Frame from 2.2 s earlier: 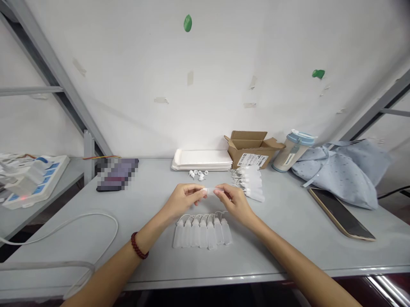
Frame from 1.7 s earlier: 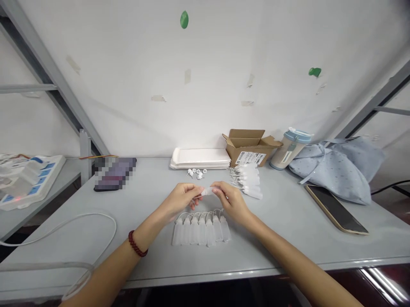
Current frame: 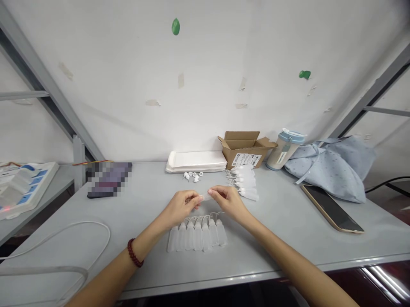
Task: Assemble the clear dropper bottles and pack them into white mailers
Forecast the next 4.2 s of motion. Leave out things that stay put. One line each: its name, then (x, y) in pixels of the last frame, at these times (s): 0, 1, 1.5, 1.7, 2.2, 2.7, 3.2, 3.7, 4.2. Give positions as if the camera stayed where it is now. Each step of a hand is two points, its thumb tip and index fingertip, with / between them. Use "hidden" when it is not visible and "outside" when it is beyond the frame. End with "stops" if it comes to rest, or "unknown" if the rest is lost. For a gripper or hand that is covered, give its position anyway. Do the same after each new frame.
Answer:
clear dropper bottle: (206, 197) (224, 187) (223, 187) (223, 187) (219, 191) stops
clear dropper bottle: (222, 233) (222, 233) (222, 233) (222, 233) (222, 233) (221, 231) (224, 221) (210, 201) (208, 200)
white needle-tip cap: hidden hidden (190, 185) (176, 211) (178, 205) (179, 203) (192, 194) (202, 195) (201, 198)
left hand: (204, 197)/(200, 207) (190, 192)/(196, 191) (190, 191)/(191, 193) (185, 194)/(184, 194) (177, 209)/(181, 206) (175, 205)/(180, 206) (194, 197)/(193, 195) (205, 197)/(204, 193) (203, 195)/(203, 197)
right hand: (209, 190)/(211, 201) (225, 188)/(223, 185) (225, 190)/(224, 186) (225, 190)/(224, 185) (223, 194)/(225, 195) (221, 234)/(236, 239) (226, 225)/(236, 227) (213, 209)/(218, 207) (210, 203)/(212, 205)

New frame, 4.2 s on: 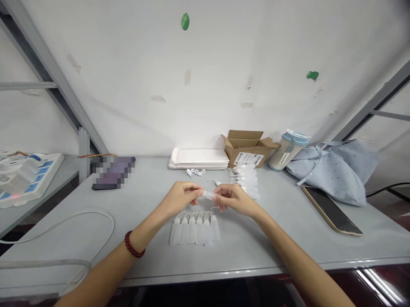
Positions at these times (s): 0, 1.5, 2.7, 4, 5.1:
right hand: (212, 199)/(214, 201) (218, 182)/(221, 197) (216, 186)/(213, 190) (215, 187)/(212, 187) (212, 187)/(218, 202)

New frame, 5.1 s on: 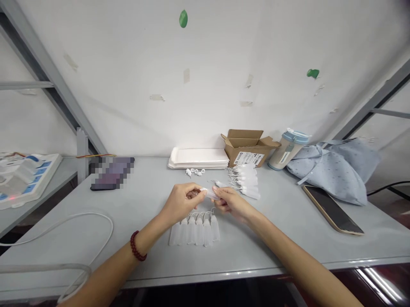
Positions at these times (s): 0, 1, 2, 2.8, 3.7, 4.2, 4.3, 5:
clear dropper bottle: (211, 194) (220, 191) (220, 191) (252, 194) stops
white needle-tip cap: (204, 191) (213, 189) (213, 190) (244, 191) stops
left hand: (206, 192)/(205, 197) (193, 183)/(193, 186) (191, 181)/(191, 186) (191, 181)/(190, 185) (192, 182)/(191, 187) (192, 183)/(191, 187) (191, 182)/(190, 185) (188, 183)/(193, 175)
right hand: (212, 187)/(218, 202) (218, 193)/(222, 189) (218, 195)/(215, 189) (251, 182)/(248, 178) (250, 189)/(246, 180) (251, 183)/(250, 179) (251, 178)/(252, 178) (216, 228)/(211, 224)

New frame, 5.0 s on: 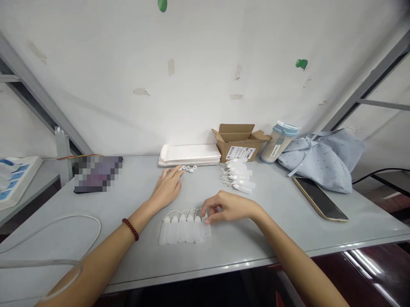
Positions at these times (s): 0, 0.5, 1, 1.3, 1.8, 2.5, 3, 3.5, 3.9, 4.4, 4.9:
clear dropper bottle: (206, 227) (211, 230) (208, 189) (207, 185) (203, 190) (207, 182) (205, 186) (201, 192) stops
white needle-tip cap: hidden (181, 176) (183, 178) (188, 180) (197, 206) (197, 204) (194, 190) (191, 181) (193, 183) (193, 186) (194, 191)
left hand: (179, 181)/(184, 172) (176, 182)/(182, 174) (180, 182)/(187, 179) (185, 183)/(192, 181) (192, 187)/(198, 188) (195, 198)/(202, 202) (194, 194)/(197, 190) (192, 182)/(192, 180) (195, 183)/(197, 182) (197, 186)/(197, 188) (199, 194)/(198, 192)
right hand: (206, 225)/(202, 221) (208, 230)/(204, 230) (207, 195)/(202, 191) (206, 194)/(201, 195) (209, 198)/(202, 201) (211, 190)/(205, 192) (210, 193)/(204, 195) (201, 199)/(203, 200) (201, 196)/(203, 198) (201, 191)/(206, 190) (203, 191)/(207, 188)

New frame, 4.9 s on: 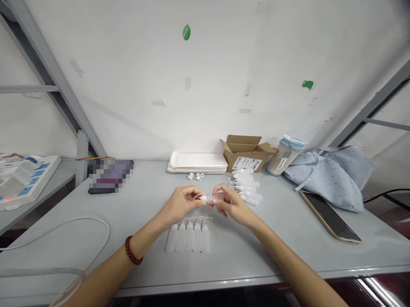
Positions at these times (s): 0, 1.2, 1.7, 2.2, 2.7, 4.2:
clear dropper bottle: (211, 200) (212, 198) (212, 199) (212, 191) (213, 197) (214, 201)
left hand: (208, 202)/(206, 200) (208, 196)/(207, 199) (210, 200)/(206, 210) (208, 195)/(206, 201) (210, 199)/(208, 212) (210, 207)/(203, 213)
right hand: (212, 200)/(215, 197) (212, 196)/(213, 195) (214, 191)/(216, 197) (217, 189)/(215, 189) (217, 190)/(218, 195) (214, 192)/(221, 199)

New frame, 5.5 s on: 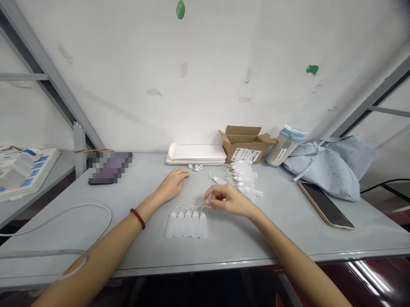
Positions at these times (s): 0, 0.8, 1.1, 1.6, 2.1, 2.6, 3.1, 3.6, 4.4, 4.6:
clear dropper bottle: (203, 225) (209, 206) (210, 189) (205, 188) (206, 191) (207, 192) (206, 193) (206, 191) (209, 192) (210, 191)
white needle-tip cap: (188, 173) (187, 183) (192, 183) (197, 182) (200, 188) (201, 189) (201, 191) (200, 189) (203, 189) (205, 188)
left hand: (183, 177)/(192, 175) (188, 185)/(193, 182) (195, 187)/(195, 182) (199, 185)/(201, 181) (203, 187)/(202, 191) (203, 188)/(203, 191) (206, 193)/(203, 194) (206, 187)/(198, 197) (208, 191)/(207, 193) (208, 188)/(207, 194)
right hand: (208, 202)/(206, 203) (208, 208)/(205, 209) (209, 198)/(205, 194) (210, 196)/(208, 198) (211, 195)/(210, 197) (208, 193)/(213, 192) (207, 193)/(213, 191) (208, 192)/(214, 190) (210, 189)/(216, 187) (211, 188)/(216, 186)

